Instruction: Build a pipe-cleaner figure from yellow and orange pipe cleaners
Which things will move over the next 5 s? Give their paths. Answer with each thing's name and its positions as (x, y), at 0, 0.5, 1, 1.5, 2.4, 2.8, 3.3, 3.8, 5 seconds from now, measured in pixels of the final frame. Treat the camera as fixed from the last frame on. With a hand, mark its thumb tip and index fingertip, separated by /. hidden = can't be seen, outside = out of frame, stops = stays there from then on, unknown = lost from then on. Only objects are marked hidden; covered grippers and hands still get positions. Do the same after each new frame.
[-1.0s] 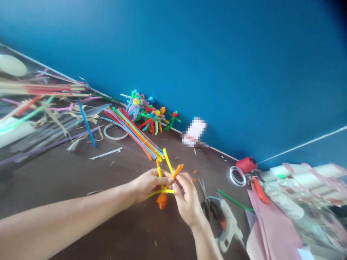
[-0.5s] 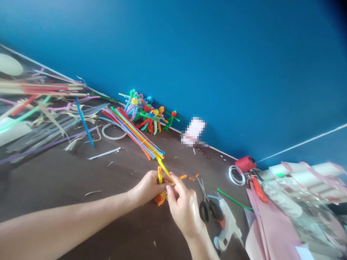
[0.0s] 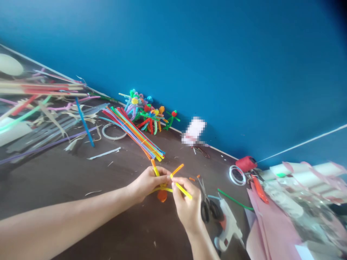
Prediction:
yellow and orange pipe-cleaner figure: (165, 183) (164, 188) (160, 207) (159, 208) (162, 196) (165, 193) (169, 182) (168, 177) (163, 175)
left hand: (173, 177)/(172, 179) (173, 185)/(172, 185) (169, 210)/(169, 213) (168, 208)/(165, 214) (174, 190)/(172, 193) (178, 188)/(177, 188) (182, 175)/(179, 178) (179, 171)/(175, 172) (174, 166)/(173, 170)
right hand: (175, 186)/(171, 182) (181, 182)/(181, 182) (174, 191)/(175, 191) (171, 197)/(168, 201) (180, 181)/(179, 182) (181, 180)/(181, 179) (182, 174)/(182, 175) (179, 171)/(180, 172) (179, 171)/(176, 171)

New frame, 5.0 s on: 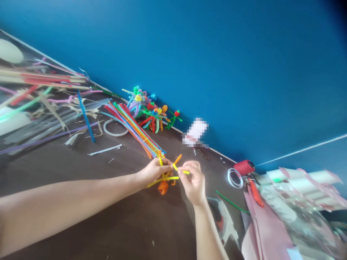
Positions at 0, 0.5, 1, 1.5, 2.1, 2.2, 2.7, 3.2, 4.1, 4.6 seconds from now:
yellow and orange pipe-cleaner figure: (165, 175) (164, 183) (164, 182) (164, 176) (165, 178) (165, 178) (164, 177) (161, 188) (163, 176) (163, 180)
left hand: (176, 167)/(174, 170) (178, 180)/(175, 183) (178, 179)/(175, 183) (175, 166)/(173, 170) (174, 172)/(173, 175) (174, 172)/(173, 175) (177, 171)/(175, 174) (175, 190)/(173, 194) (175, 167)/(174, 170) (177, 176)/(175, 179)
right hand: (181, 172)/(178, 171) (182, 172)/(182, 172) (181, 174)/(179, 175) (180, 174)/(176, 175) (178, 173)/(176, 171) (177, 173)/(175, 172) (180, 172)/(180, 173) (180, 178)/(181, 179) (180, 174)/(177, 174) (181, 173)/(181, 173)

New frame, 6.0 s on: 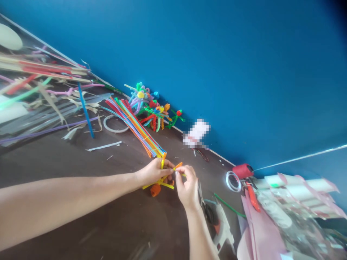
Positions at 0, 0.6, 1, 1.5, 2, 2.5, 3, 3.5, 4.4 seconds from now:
yellow and orange pipe-cleaner figure: (162, 178) (161, 179) (160, 186) (161, 177) (162, 179) (162, 181) (160, 183) (159, 187) (161, 179)
left hand: (176, 171)/(176, 171) (178, 174)/(174, 178) (176, 185)/(172, 188) (176, 166)/(172, 170) (178, 172)/(174, 175) (178, 173)/(173, 175) (178, 179)/(173, 182) (177, 188)/(173, 189) (176, 169)/(173, 173)

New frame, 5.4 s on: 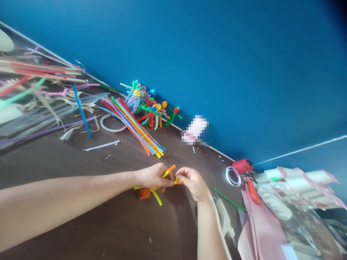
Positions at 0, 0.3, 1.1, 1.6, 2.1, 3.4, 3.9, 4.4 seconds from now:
yellow and orange pipe-cleaner figure: (157, 185) (158, 185) (160, 182) (159, 181) (159, 180) (158, 180) (161, 175) (162, 178)
left hand: (174, 185)/(171, 188) (174, 184)/(170, 187) (175, 178)/(172, 181) (178, 176)/(172, 180) (176, 174)/(172, 178) (174, 175)/(172, 180) (176, 167)/(173, 171) (178, 172)/(174, 176)
right hand: (176, 176)/(176, 177) (178, 173)/(174, 176) (180, 169)/(179, 180) (179, 173)/(175, 173) (180, 174)/(175, 175) (180, 176)/(176, 177) (182, 169)/(181, 170) (177, 169)/(177, 169)

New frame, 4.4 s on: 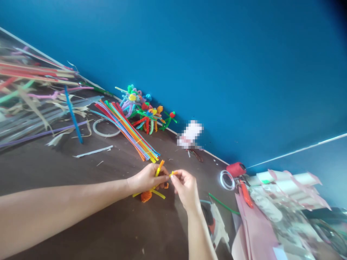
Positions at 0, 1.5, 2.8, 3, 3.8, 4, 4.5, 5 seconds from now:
yellow and orange pipe-cleaner figure: (156, 184) (156, 185) (150, 186) (149, 187) (153, 187) (153, 187) (151, 189) (149, 190)
left hand: (173, 178)/(169, 182) (172, 178)/(167, 182) (165, 182)/(164, 187) (164, 183)/(163, 189) (170, 178)/(167, 182) (170, 178)/(168, 184) (169, 182)/(166, 187) (165, 185)/(164, 191)
right hand: (172, 175)/(172, 175) (178, 171)/(176, 181) (171, 180)/(171, 181) (170, 181)/(170, 183) (174, 177)/(172, 177) (174, 178)/(172, 178) (172, 182)/(172, 182) (170, 184)/(169, 185)

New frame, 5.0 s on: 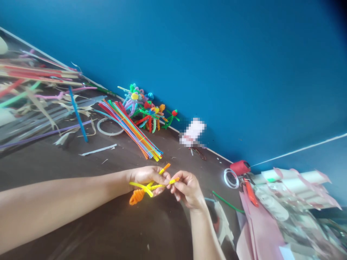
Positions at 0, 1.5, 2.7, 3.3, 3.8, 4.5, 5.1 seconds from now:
yellow and orange pipe-cleaner figure: (152, 187) (159, 182) (169, 177) (170, 175) (170, 173) stops
left hand: (169, 183)/(168, 188) (173, 175)/(171, 179) (176, 176)/(178, 170) (176, 176)/(176, 175) (176, 171)/(174, 174) (175, 174)/(176, 173) (173, 179)/(175, 174)
right hand: (173, 181)/(173, 183) (174, 172)/(175, 173) (176, 169)/(177, 175) (178, 170)/(174, 171) (174, 175)/(173, 180) (174, 173)/(174, 176) (175, 175)/(174, 177)

